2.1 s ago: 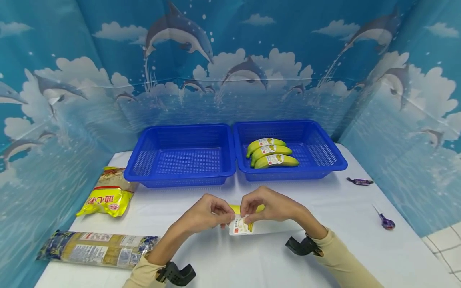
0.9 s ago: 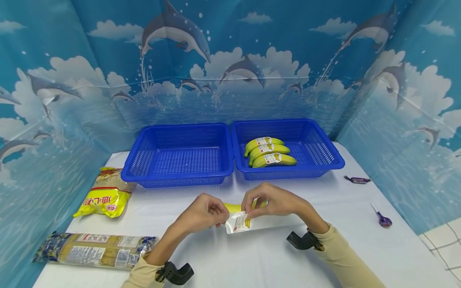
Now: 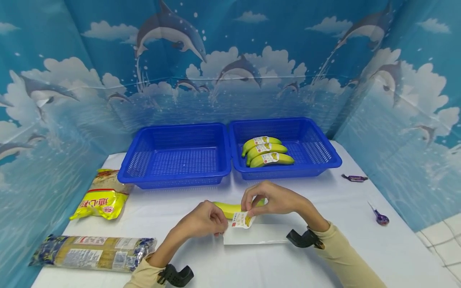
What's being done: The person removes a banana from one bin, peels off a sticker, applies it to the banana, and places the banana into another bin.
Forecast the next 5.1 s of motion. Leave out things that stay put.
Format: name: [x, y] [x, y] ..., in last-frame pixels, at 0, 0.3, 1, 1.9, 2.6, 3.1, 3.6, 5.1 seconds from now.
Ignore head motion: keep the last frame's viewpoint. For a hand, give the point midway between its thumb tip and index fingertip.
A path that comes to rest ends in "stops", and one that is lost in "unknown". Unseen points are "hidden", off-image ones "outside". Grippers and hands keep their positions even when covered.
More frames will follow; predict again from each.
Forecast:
white printed sticker: [242, 220] [242, 216] [236, 210] stops
white glossy sticker backing sheet: [259, 234] [257, 241] stops
left hand: [233, 229] [229, 238] [234, 208] [233, 208] [237, 210] [241, 212] stops
right hand: [255, 214] [255, 212] [249, 205] [250, 205] [251, 205] [250, 205] [248, 202] [248, 212]

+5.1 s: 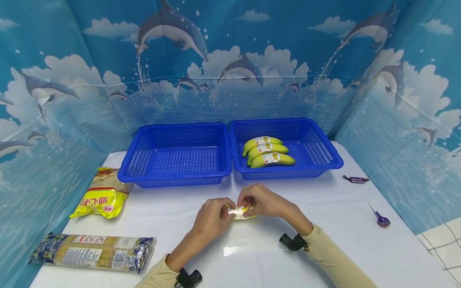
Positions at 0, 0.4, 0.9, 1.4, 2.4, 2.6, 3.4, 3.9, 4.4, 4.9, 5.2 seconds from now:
yellow banana: [239, 213] [238, 211] [238, 210] [240, 213] [246, 219] [246, 219] [255, 202] [270, 182] [282, 165] [290, 151] [291, 141]
white printed sticker: [239, 212] [239, 211] [240, 210] [240, 213] [243, 218] [243, 216] [251, 199] [266, 178] [279, 159] [285, 143] [287, 135]
left hand: [241, 212] [238, 210] [235, 210] [237, 214] [238, 212] [236, 210] [241, 186] [248, 177] [251, 173] [247, 170] [247, 171]
right hand: [249, 213] [251, 211] [253, 211] [252, 210] [247, 212] [248, 212] [259, 192] [276, 172] [288, 153] [293, 138] [295, 129]

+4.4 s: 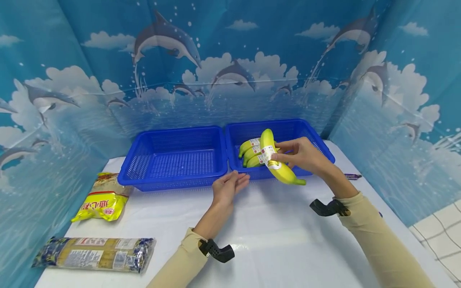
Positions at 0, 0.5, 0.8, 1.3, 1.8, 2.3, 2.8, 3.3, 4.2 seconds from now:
yellow banana: [274, 163] [282, 150] [283, 141] [283, 135] [285, 141] [286, 150] [289, 151] stops
white printed sticker: [271, 158] [277, 143] [279, 135] [278, 130] [282, 135] [283, 145] [287, 148] [287, 150] [290, 153]
right hand: [280, 152] [285, 137] [287, 129] [286, 125] [291, 131] [293, 141] [295, 147] [295, 146] [300, 135]

